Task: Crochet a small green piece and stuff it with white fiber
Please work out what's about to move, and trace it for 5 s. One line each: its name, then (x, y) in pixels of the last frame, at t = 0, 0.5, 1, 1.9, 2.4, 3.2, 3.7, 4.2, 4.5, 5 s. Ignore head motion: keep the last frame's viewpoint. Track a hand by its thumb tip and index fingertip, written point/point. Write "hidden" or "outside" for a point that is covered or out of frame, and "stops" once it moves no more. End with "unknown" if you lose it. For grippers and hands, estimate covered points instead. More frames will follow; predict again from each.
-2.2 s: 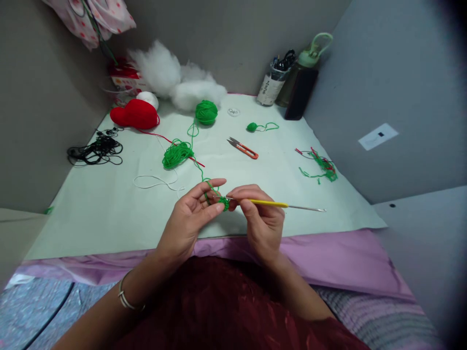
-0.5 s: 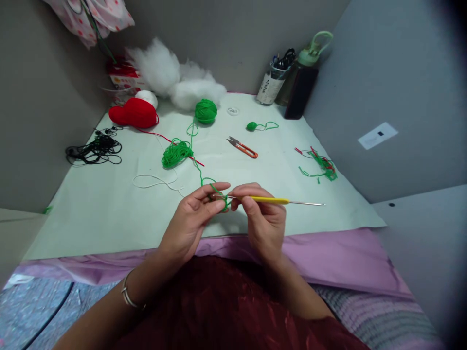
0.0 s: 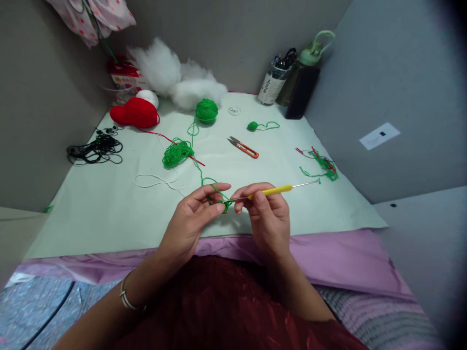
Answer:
yellow-handled crochet hook: (274, 191) (281, 227) (275, 201) (273, 200) (282, 197) (277, 219) (248, 235) (271, 205) (274, 195) (272, 207)
right hand: (253, 190)/(242, 194) (244, 215)/(231, 208) (249, 198)/(235, 198) (244, 197)/(235, 197) (256, 197)/(245, 199) (245, 208)/(231, 202) (227, 214)/(219, 203) (241, 201)/(231, 200) (251, 194)/(243, 195) (242, 201)/(232, 201)

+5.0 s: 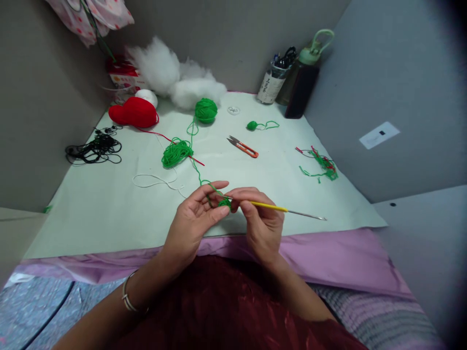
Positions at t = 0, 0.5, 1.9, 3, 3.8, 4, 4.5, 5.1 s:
yellow-handled crochet hook: (271, 207) (275, 190) (278, 199) (271, 196) (282, 196) (286, 216) (268, 232) (258, 228)
left hand: (233, 207)/(228, 186) (227, 203)/(227, 187) (226, 199)/(224, 185) (230, 203)/(227, 188) (226, 199)/(229, 188) (229, 204)/(227, 186) (227, 201)/(230, 185) (228, 198)/(232, 185)
right hand: (242, 200)/(232, 200) (256, 193)/(245, 198) (251, 195)/(242, 196) (248, 194)/(241, 195) (258, 197)/(244, 199) (250, 209)/(238, 206) (238, 214)/(227, 206) (234, 209)/(226, 201)

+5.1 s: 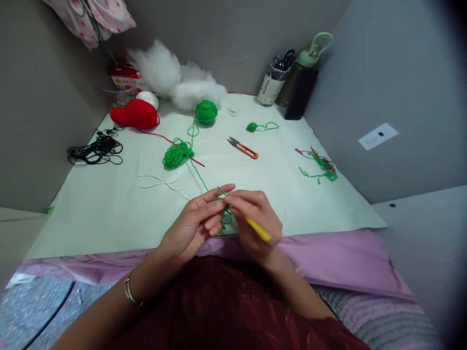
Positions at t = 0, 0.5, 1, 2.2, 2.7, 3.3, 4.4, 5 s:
yellow-handled crochet hook: (258, 228) (264, 194) (260, 195) (207, 177) (214, 164) (214, 175) (212, 170) (210, 166)
small green crochet piece in progress: (226, 210) (225, 206) (222, 203) (218, 153) (219, 147) (220, 153) (215, 152) (218, 148)
left hand: (229, 199)/(233, 185) (230, 198)/(228, 200) (227, 192)/(222, 195) (223, 166)/(216, 161) (224, 148)/(219, 150) (223, 163)/(217, 158) (219, 147)/(215, 151) (221, 145)/(211, 148)
right hand: (234, 209)/(226, 201) (239, 193)/(230, 196) (227, 204)/(223, 214) (220, 150)/(227, 159) (226, 135)/(229, 147) (221, 155)/(227, 160) (221, 145)/(222, 151) (222, 143)/(223, 150)

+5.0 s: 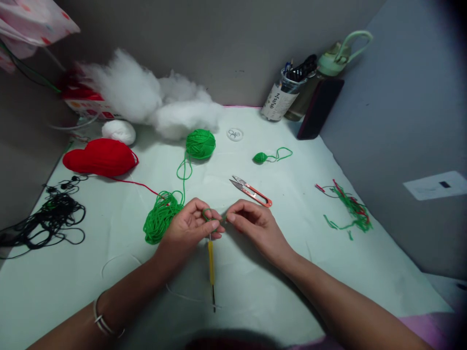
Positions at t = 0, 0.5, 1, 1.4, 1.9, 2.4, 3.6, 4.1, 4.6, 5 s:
yellow-handled crochet hook: (211, 266) (213, 268) (214, 263) (211, 267) (210, 275) (210, 277) (199, 261) (191, 279) (187, 276) (195, 267)
small green crochet piece in progress: (220, 223) (218, 224) (222, 217) (221, 221) (222, 226) (225, 231) (223, 219) (224, 224) (222, 227) (225, 230)
left hand: (224, 221)/(210, 219) (225, 226)/(216, 213) (221, 217)/(226, 222) (225, 223)/(217, 222) (220, 223)/(219, 228) (220, 225)/(221, 231) (225, 220)/(223, 224) (224, 225)/(220, 231) (224, 223)/(224, 223) (229, 222)/(219, 221)
right hand: (225, 214)/(226, 221) (228, 215)/(233, 217) (225, 230)/(216, 231) (225, 228)/(216, 231) (225, 221)/(223, 228) (221, 223)/(225, 222) (224, 225)/(224, 227) (226, 225)/(227, 234) (227, 226)/(228, 233) (226, 226)/(227, 237)

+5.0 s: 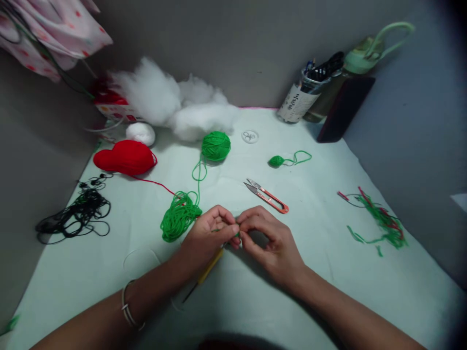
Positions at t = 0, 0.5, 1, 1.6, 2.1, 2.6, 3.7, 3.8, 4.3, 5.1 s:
yellow-handled crochet hook: (209, 269) (205, 271) (199, 279) (208, 266) (206, 264) (206, 263) (211, 314) (235, 325) outside outside
small green crochet piece in progress: (239, 234) (236, 232) (236, 234) (230, 225) (227, 219) (226, 217) (229, 242) (233, 251) outside outside
orange thread snips: (267, 196) (267, 196) (267, 196) (267, 196) (259, 194) (248, 215) (260, 197) stops
left hand: (243, 226)/(233, 224) (243, 234)/(236, 226) (234, 236)/(231, 227) (237, 218)/(228, 221) (235, 212)/(223, 217) (234, 212)/(222, 215) (237, 238)/(228, 227) (243, 251)/(238, 232) outside outside
right hand: (240, 230)/(241, 241) (243, 229)/(240, 240) (243, 231)/(238, 242) (257, 214)/(253, 218) (269, 197)/(261, 203) (245, 216)/(243, 227) (221, 289)/(213, 281) (235, 303)/(222, 298) outside/(314, 325) outside

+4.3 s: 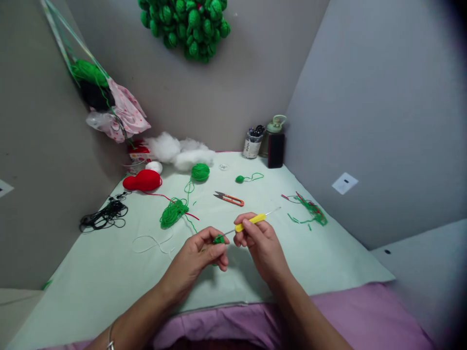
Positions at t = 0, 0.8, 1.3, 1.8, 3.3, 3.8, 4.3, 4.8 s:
yellow-handled crochet hook: (251, 223) (251, 250) (256, 263) (273, 265) (275, 279) (272, 273) (292, 256) (289, 253)
small green crochet piece in progress: (219, 240) (224, 251) (230, 253) (224, 256) (223, 266) (233, 266) (274, 258) (261, 249)
left hand: (232, 242)/(226, 245) (235, 255)/(229, 255) (236, 254)/(236, 251) (227, 247)/(225, 242) (225, 253)/(228, 258) (237, 262)/(230, 248) (198, 245)/(197, 247) unknown
right hand: (243, 218)/(235, 224) (230, 245)/(228, 239) (236, 253)/(236, 245) (267, 252)/(244, 248) (267, 265)/(243, 267) (250, 265)/(242, 263) (272, 252)/(277, 254) (262, 244)/(267, 244)

